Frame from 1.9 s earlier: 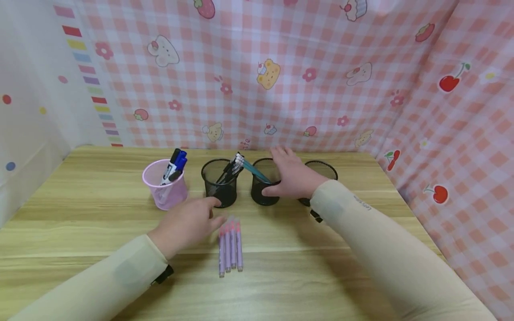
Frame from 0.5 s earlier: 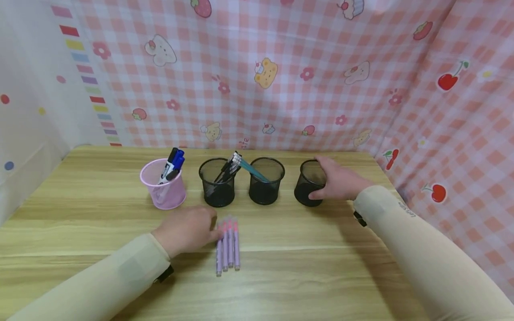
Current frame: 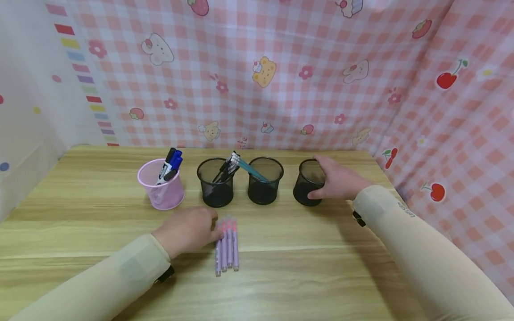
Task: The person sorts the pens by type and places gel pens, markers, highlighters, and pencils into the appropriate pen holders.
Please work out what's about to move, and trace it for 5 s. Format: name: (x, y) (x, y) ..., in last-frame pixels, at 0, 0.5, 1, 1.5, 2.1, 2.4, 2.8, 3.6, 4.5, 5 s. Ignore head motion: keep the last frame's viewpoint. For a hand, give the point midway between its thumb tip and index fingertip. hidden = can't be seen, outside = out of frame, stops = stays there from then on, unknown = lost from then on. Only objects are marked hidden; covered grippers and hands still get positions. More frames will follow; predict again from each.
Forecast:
purple highlighter with pink cap: (218, 251) (213, 251) (210, 254) (206, 256) (207, 246) (214, 229) (228, 214) (259, 182) (282, 165) (293, 161)
left hand: (220, 224) (217, 230) (215, 235) (214, 230) (216, 215) (222, 202) (234, 191) (256, 163) (274, 151) (282, 147)

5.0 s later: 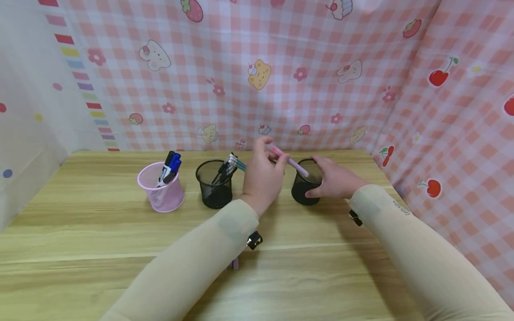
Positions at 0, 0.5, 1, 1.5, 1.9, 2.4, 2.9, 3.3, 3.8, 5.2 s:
purple highlighter with pink cap: (289, 160) (292, 162) (297, 167) (300, 171) (302, 174) (309, 178) (314, 180) stops
left hand: (278, 147) (283, 149) (289, 155) (292, 160) (294, 164) (296, 169) (295, 175) (278, 189) (251, 201) (224, 222)

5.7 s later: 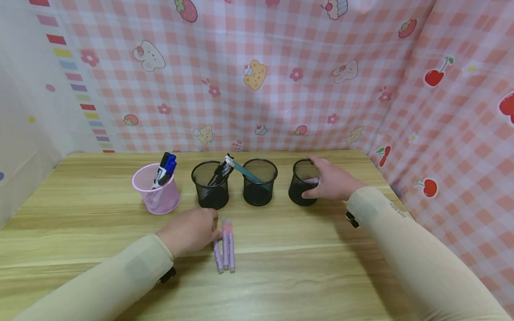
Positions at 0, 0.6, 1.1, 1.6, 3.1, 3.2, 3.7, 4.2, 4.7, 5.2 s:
purple highlighter with pink cap: (217, 251) (214, 251) (207, 253) (205, 250) (233, 210) (236, 206) (249, 192) (260, 179) (271, 171) (284, 168)
left hand: (219, 230) (217, 231) (214, 230) (215, 222) (234, 188) (236, 186) (245, 176) (252, 169) (260, 162) (273, 159)

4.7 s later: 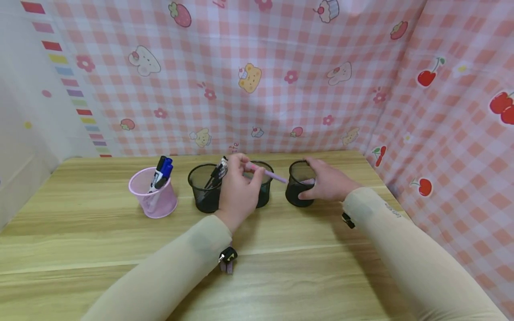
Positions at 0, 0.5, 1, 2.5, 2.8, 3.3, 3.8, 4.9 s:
purple highlighter with pink cap: (267, 173) (280, 169) (290, 173) (300, 179) stops
purple highlighter with pink cap: (223, 267) hidden hidden hidden hidden hidden hidden (201, 251)
left hand: (256, 164) (269, 161) (278, 162) (293, 175) (295, 177) (289, 181) (268, 191) (220, 210)

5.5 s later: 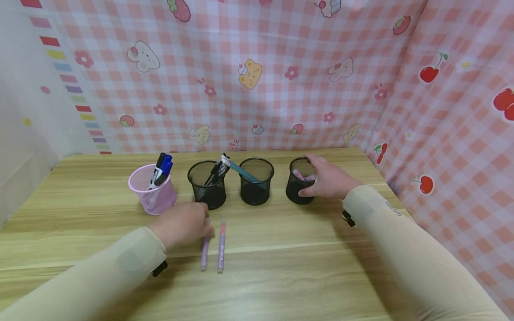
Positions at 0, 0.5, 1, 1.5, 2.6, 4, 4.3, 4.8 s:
purple highlighter with pink cap: (206, 248) (203, 249) (201, 249) (199, 250) (208, 234) (238, 198) (243, 191) (252, 181)
left hand: (211, 226) (210, 227) (209, 227) (209, 227) (219, 209) (235, 180) (238, 175) (245, 168)

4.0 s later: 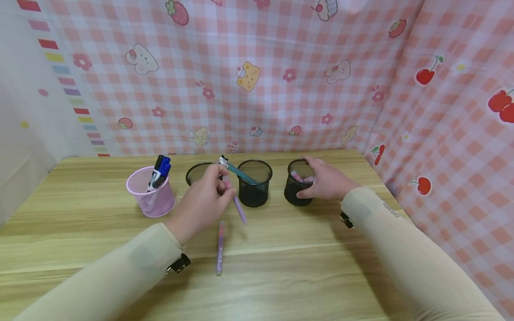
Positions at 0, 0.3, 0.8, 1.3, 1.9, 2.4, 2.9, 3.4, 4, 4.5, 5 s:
purple highlighter with pink cap: (236, 200) (241, 193) (250, 183) (262, 172) (274, 166) (282, 169) (288, 172) (292, 173) (298, 176) stops
left hand: (233, 182) (236, 177) (243, 170) (250, 162) (262, 157) (269, 159) (275, 163) (279, 165) (285, 170) (284, 174) (269, 188)

